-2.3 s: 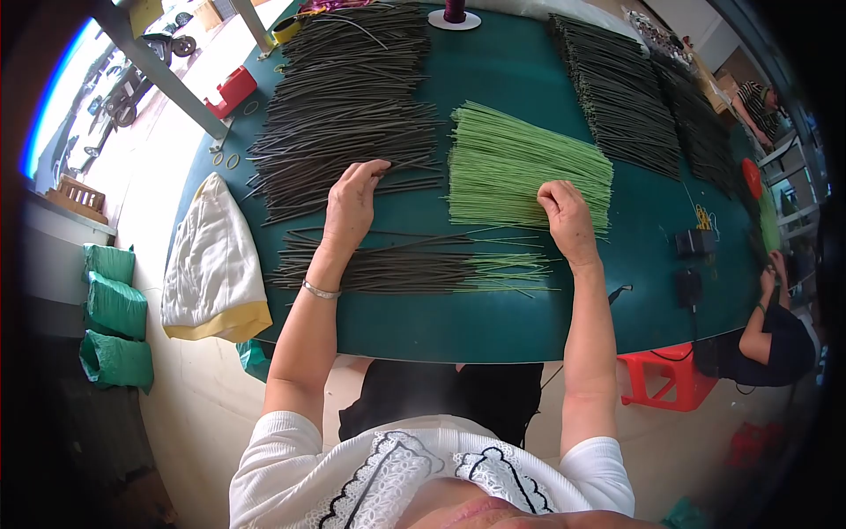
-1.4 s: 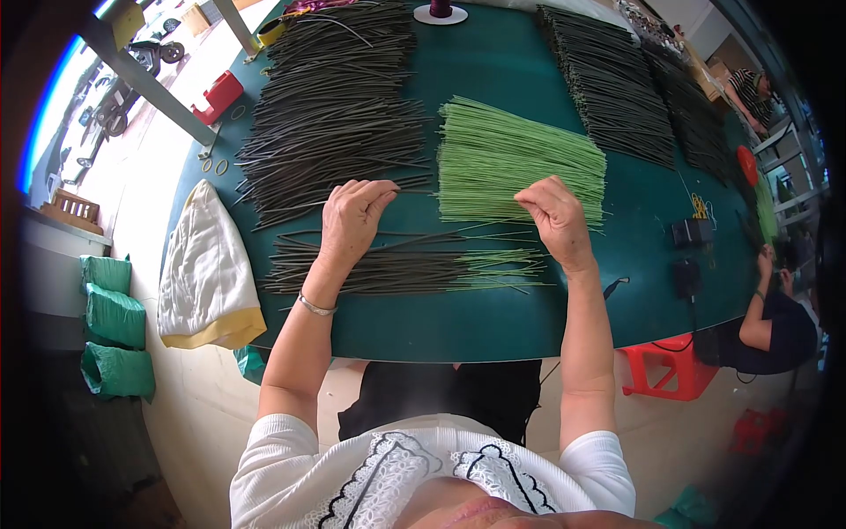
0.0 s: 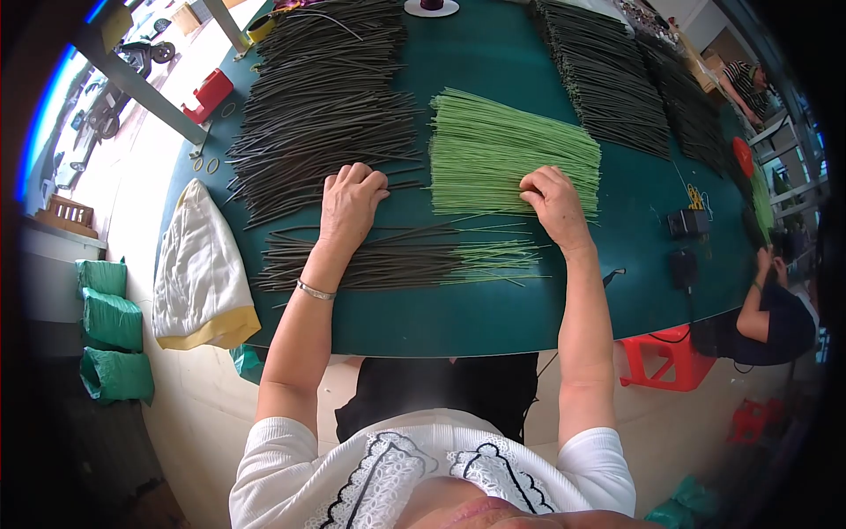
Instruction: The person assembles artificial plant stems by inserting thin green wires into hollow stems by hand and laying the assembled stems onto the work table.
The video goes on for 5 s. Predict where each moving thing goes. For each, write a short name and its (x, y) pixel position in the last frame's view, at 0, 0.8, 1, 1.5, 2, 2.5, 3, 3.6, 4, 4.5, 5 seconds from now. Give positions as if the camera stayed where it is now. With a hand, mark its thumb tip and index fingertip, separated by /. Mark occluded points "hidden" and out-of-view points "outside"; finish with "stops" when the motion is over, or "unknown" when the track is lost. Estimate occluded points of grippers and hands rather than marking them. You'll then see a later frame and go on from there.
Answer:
thin green wire: hidden (495, 188) (493, 189) (490, 190) (472, 205) hidden hidden hidden hidden hidden hidden
dark hollow stem: hidden hidden hidden hidden hidden (344, 184) (340, 191) (339, 195) (339, 198) (337, 202) (349, 211)
thin green wire: hidden hidden hidden hidden hidden hidden (516, 186) (499, 189) (496, 191) (487, 193) (476, 193)
left hand: (384, 189)/(380, 184) (383, 184)/(384, 179) (385, 187)/(386, 181) (389, 190)/(388, 186) (408, 208)/(406, 202) (396, 198)/(392, 189) (375, 185)/(374, 178) unknown
right hand: (523, 191)/(528, 191) (515, 186)/(516, 182) (512, 188)/(514, 184) (512, 191)/(513, 187) (513, 198)/(518, 192) (519, 194)/(524, 189) (524, 185)/(529, 186) (512, 188)/(518, 188) (512, 188)/(519, 190) (508, 192)/(515, 193) (512, 190)/(514, 179)

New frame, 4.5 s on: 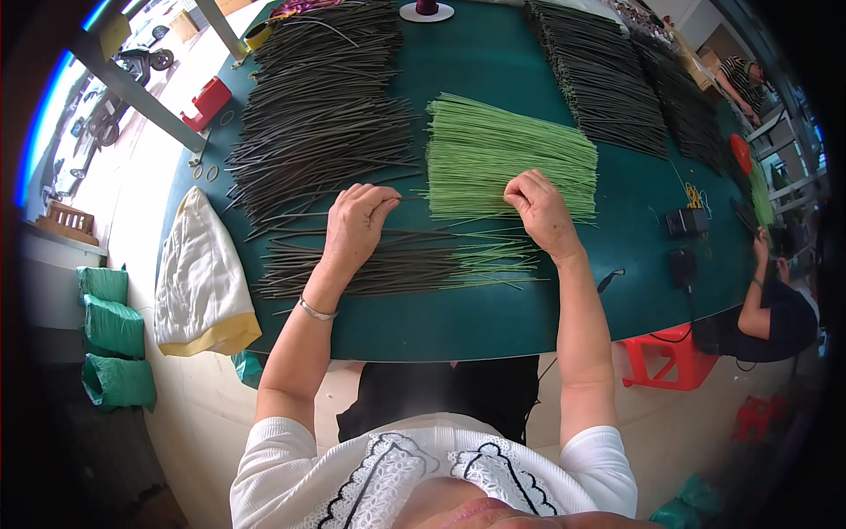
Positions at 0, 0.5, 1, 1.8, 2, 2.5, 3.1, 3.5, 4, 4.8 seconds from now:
dark hollow stem: (336, 209) (347, 217) (345, 215) (359, 245) hidden hidden hidden hidden hidden hidden
thin green wire: (484, 197) (473, 197) (472, 196) (457, 237) hidden hidden hidden hidden hidden hidden
dark hollow stem: hidden hidden hidden hidden (340, 191) (338, 197) (336, 205) (337, 204) (320, 202) (336, 215)
thin green wire: hidden hidden hidden hidden (477, 194) (482, 193) (487, 195) (490, 190) (511, 184) (458, 209)
left hand: (395, 201)/(394, 195) (415, 211)/(411, 206) (411, 209)/(408, 203) (408, 216)/(404, 208) (372, 190)/(369, 180) (370, 184)/(369, 176) (387, 195)/(386, 190) (388, 197)/(386, 192) (368, 186)/(367, 183) (403, 211)/(400, 206)
right hand: (505, 195)/(512, 197) (509, 194)/(510, 182) (504, 195)/(507, 191) (479, 232)/(484, 226) (512, 195)/(518, 189) (519, 189)/(520, 188) (514, 190)/(517, 190) (517, 185)/(521, 186) (533, 179)/(537, 180) (500, 200)/(504, 197)

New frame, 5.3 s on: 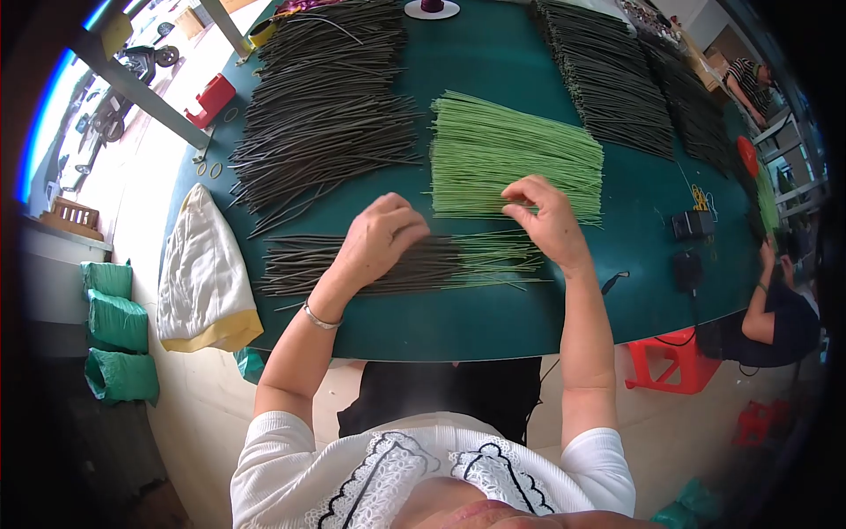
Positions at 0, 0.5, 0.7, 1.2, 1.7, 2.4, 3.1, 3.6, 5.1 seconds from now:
dark hollow stem: hidden (343, 193) (342, 194) (340, 194) (344, 196) (347, 230) hidden hidden hidden
thin green wire: hidden hidden (514, 187) (506, 185) (489, 197) (463, 215) hidden hidden hidden
dark hollow stem: hidden hidden hidden hidden hidden hidden (333, 206) (319, 209) (351, 227)
thin green wire: hidden hidden hidden hidden hidden hidden hidden (505, 188) (463, 213)
left hand: (415, 227)/(413, 220) (362, 188)/(362, 182) (360, 184)/(364, 181) (374, 186)/(375, 180) (376, 189)/(378, 183) (421, 229)/(422, 218) (366, 187)/(361, 185) (370, 186)/(371, 178) (424, 223)/(424, 217)
right hand: (503, 215)/(503, 204) (530, 186)/(530, 187) (534, 183)/(533, 185) (532, 182)/(532, 180) unknown

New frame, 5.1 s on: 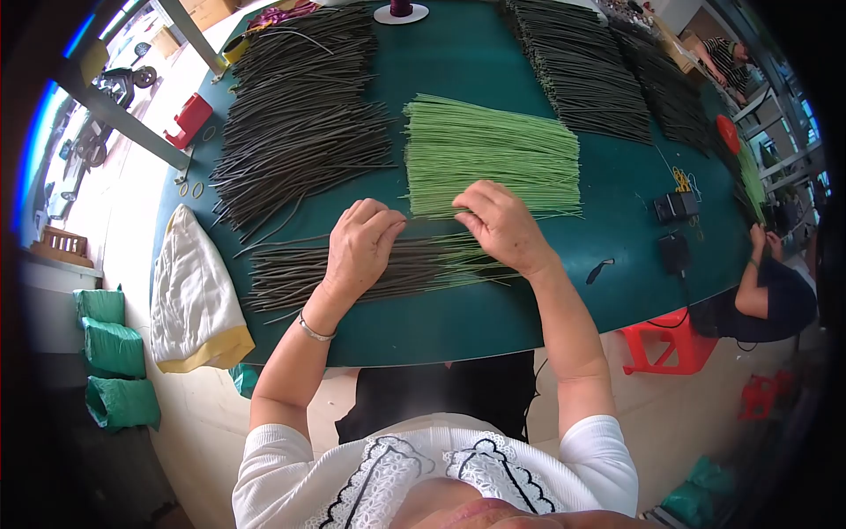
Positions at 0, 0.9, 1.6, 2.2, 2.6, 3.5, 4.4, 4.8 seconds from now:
dark hollow stem: hidden (313, 212) (306, 211) (308, 210) (308, 211) (307, 211) (328, 195) (393, 166)
left hand: (402, 227)/(401, 221) (343, 195)/(340, 192) (350, 195)/(354, 191) (350, 196)/(354, 190) (349, 195)/(354, 192) (350, 197)/(354, 194) (329, 182)/(331, 179) (310, 176)/(307, 168)
right hand: (456, 219)/(454, 207) (512, 186)/(512, 187) (503, 177)/(503, 176) (493, 180)/(495, 179) (492, 183)/(493, 182) (492, 183)/(493, 182) (379, 185)/(376, 180) (512, 164)/(510, 161)

